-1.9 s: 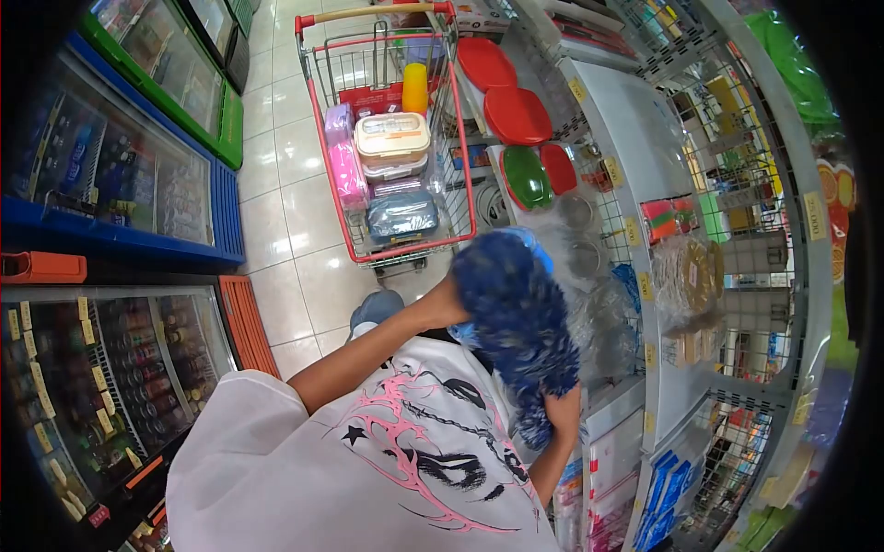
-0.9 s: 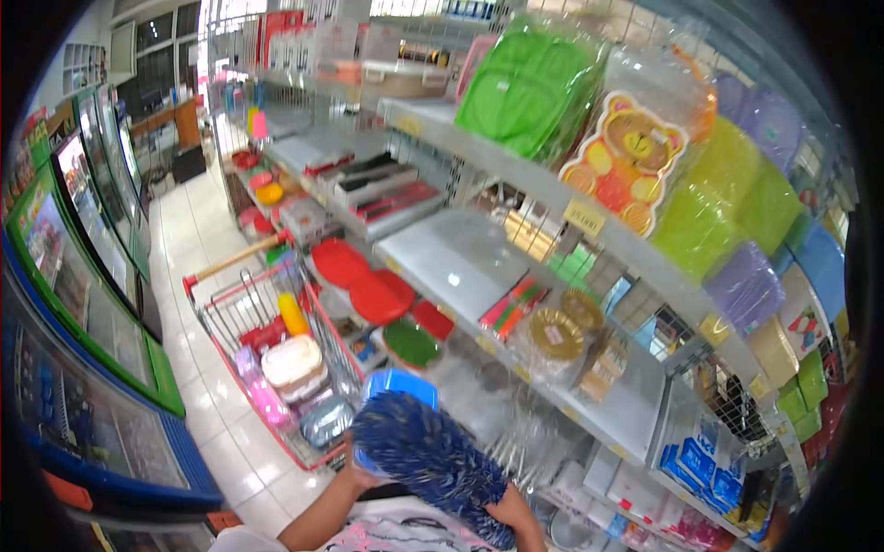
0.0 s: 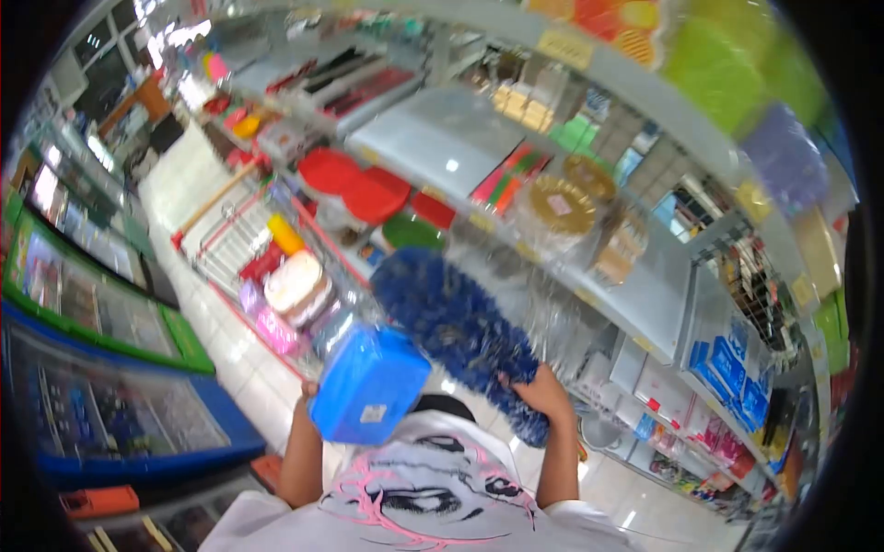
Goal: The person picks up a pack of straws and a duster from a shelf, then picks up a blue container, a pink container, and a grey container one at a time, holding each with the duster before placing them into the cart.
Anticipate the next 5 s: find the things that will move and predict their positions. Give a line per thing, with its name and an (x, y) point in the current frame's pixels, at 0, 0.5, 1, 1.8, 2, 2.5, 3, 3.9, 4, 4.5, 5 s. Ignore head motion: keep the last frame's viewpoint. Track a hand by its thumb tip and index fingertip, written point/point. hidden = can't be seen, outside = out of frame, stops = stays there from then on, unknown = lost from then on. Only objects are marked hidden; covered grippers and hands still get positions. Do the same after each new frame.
blue lunch box: (367, 385) (267, 371) (272, 323) (232, 269) (225, 264) (212, 247) (235, 247) (306, 248) (309, 237) (334, 212) (319, 153)
blue fluffy duster: (459, 334) (483, 397) (374, 290) (285, 236) (274, 225) (261, 205) (291, 189) (658, 243) (651, 234) (655, 242) (541, 134)
left hand: (292, 355)/(333, 342) (241, 388)/(265, 365) (245, 330)/(270, 317) (208, 275)/(234, 268) (202, 270)/(227, 263) (190, 254)/(213, 241) unknown
right hand: (501, 378)/(511, 367) (505, 420)/(517, 420) (419, 326)/(426, 323) (324, 257)/(328, 249) (311, 247)/(316, 239) (291, 229)/(299, 222) (325, 251)/(338, 244) (654, 292)/(679, 292) (659, 284)/(689, 281) (663, 302)/(673, 293) (296, 211)/(338, 153)

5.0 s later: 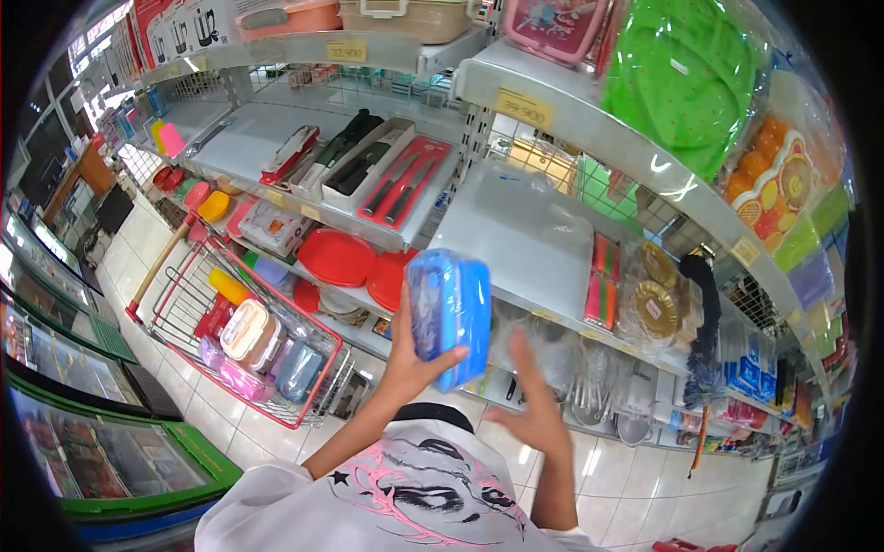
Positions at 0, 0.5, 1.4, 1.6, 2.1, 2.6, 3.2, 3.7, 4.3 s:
blue lunch box: (449, 319) (420, 301) (317, 234) (274, 182) outside hidden hidden outside outside
left hand: (461, 350)/(406, 285) (351, 339)/(332, 222) (273, 294)/(250, 215) (239, 254)/(207, 173) (175, 13)/outside (107, 70)/(108, 57) (45, 154)/(48, 149) (121, 99)/(131, 88) outside
right hand: (479, 416)/(513, 338) (489, 319)/(485, 276) (387, 244)/(432, 201) (300, 278)/(305, 150) unknown

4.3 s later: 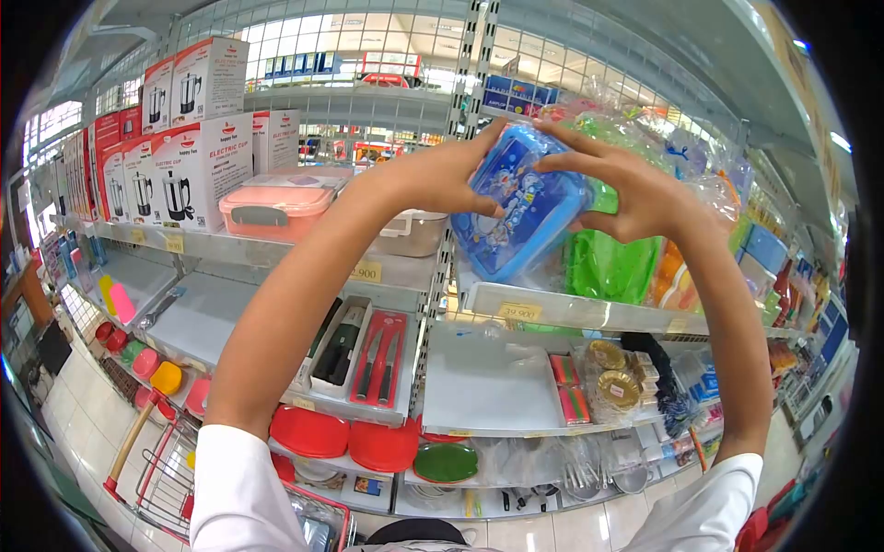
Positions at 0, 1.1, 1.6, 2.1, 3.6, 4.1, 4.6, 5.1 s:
pink lunch box: outside outside outside outside (233, 548) (233, 546) (220, 531) (288, 473)
left hand: (502, 212)/(501, 120) (492, 201)/(481, 131) (291, 389)/(342, 379) (304, 536)/(320, 525) (259, 542)/(226, 539) (261, 539)/(240, 539) (245, 538)/(207, 529) (298, 496)/(244, 461)
right hand: (587, 221)/(542, 168) (508, 251)/(529, 222) (473, 445)/(467, 421) (324, 536)/(319, 530) (462, 532)/(464, 534) (478, 533)/(479, 534) (464, 539)/(460, 538) (351, 486)/(338, 451)

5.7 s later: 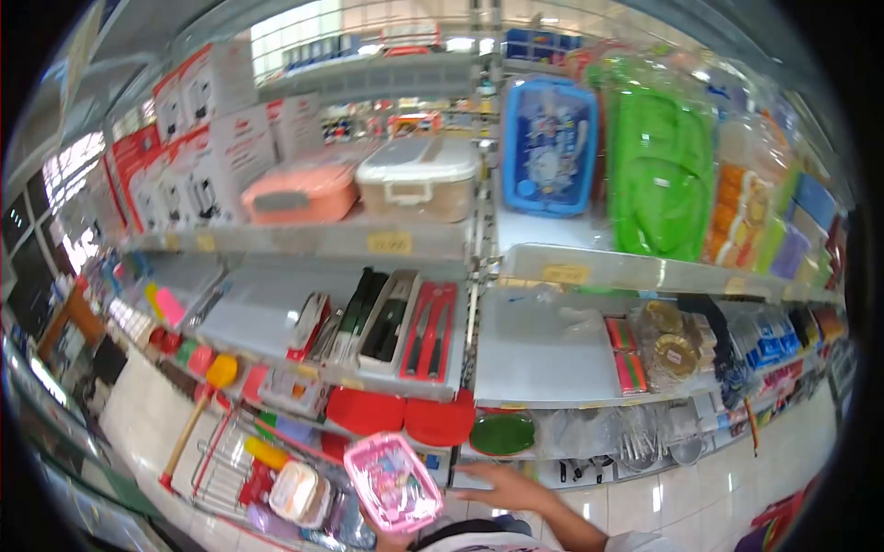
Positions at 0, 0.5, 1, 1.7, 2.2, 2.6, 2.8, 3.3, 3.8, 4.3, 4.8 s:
blue fluffy duster: (724, 345) (724, 345) (723, 336) (747, 430) (481, 537) outside (395, 471) (433, 461) (384, 475) (400, 464) (388, 477)
pink lunch box: (392, 482) (428, 510) (502, 544) (498, 546) outside (339, 541) outside outside (304, 547) (304, 541) (319, 541)
left hand: (358, 497)/(385, 471) (413, 491)/(447, 461) outside/(477, 525) outside/(476, 536) outside/(435, 534) outside/(348, 550) outside/(341, 542) (381, 548)/(379, 519) (356, 532)/(335, 510) (302, 531)/(319, 514) (307, 535)/(324, 518)
right hand: (460, 495)/(458, 469) (810, 341)/(809, 338) (722, 376)/(739, 364) (731, 481)/(737, 473) (562, 544)/(562, 530) outside/(461, 545) (444, 508)/(445, 493) (457, 510)/(457, 505) (422, 517)/(430, 499) (461, 496)/(456, 487) (449, 505)/(447, 494)

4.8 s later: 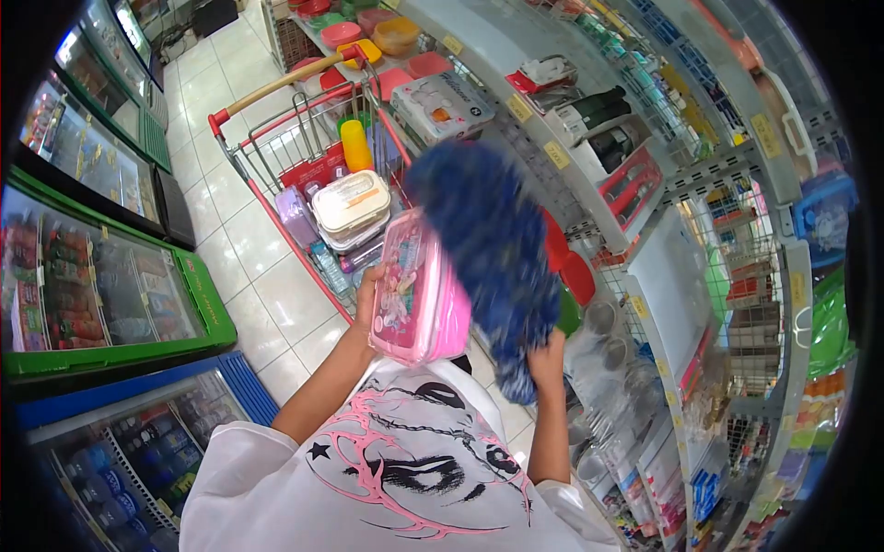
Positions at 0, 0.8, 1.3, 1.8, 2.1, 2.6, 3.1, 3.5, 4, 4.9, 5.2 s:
blue fluffy duster: (495, 262) (503, 252) (450, 296) (403, 339) (520, 270) (514, 275) (416, 333) (534, 292) (508, 278) (486, 310) (467, 325)
pink lunch box: (418, 287) (434, 292) (388, 325) (416, 260) (414, 296) (448, 305) (417, 242) (416, 296) (423, 312) (480, 285) (496, 277)
left hand: (381, 265)/(411, 257) (402, 266)/(443, 272) (368, 264)/(409, 257) (357, 275)/(403, 269) (362, 282)/(410, 272) (428, 309)/(418, 259) (352, 277)/(388, 267) (367, 287)/(402, 272) (381, 301)/(413, 291) (432, 282)/(457, 291) (447, 273)/(472, 275)
right hand: (525, 337)/(530, 325) (527, 319)/(504, 312) (515, 360)/(521, 357) (498, 389)/(505, 378) (535, 323)/(525, 314) (524, 328)/(508, 323) (480, 394)/(487, 388) (535, 354)/(537, 345) (514, 350)/(518, 345) (515, 375)/(507, 359) (521, 388)/(521, 371)

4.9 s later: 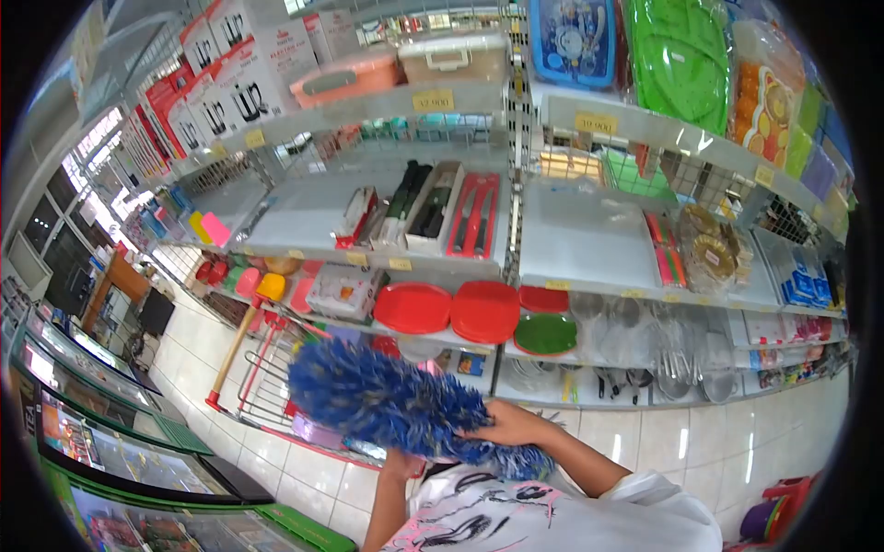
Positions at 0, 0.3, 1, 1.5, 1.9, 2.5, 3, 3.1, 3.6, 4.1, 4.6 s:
blue fluffy duster: (407, 407) (414, 423) (497, 330) (494, 347) (491, 327) (441, 411) (454, 412) (453, 423) (481, 337) (473, 331) (480, 318)
pink lunch box: (419, 390) (427, 375) (428, 414) (448, 398) (473, 389) (409, 362) (411, 366) (416, 377) (410, 393) (427, 407) (445, 416)
left hand: (386, 412)/(415, 404) (387, 401)/(413, 387) (383, 432)/(397, 407) (414, 407)/(435, 378) (443, 384)/(451, 370) (398, 409)/(417, 392) (383, 404)/(398, 387) (387, 403)/(401, 386) (381, 406)/(396, 378) (391, 415)/(403, 390) (404, 425)/(415, 398)
right hand: (462, 429)/(461, 422) (492, 431)/(492, 419) (534, 351)/(532, 339) (533, 375)/(530, 366) (533, 366)/(521, 357) (531, 408)/(519, 392) (537, 401)/(537, 390) (534, 411)/(537, 396) (543, 354)/(536, 344) (527, 357)/(529, 351) (526, 343)/(521, 334)

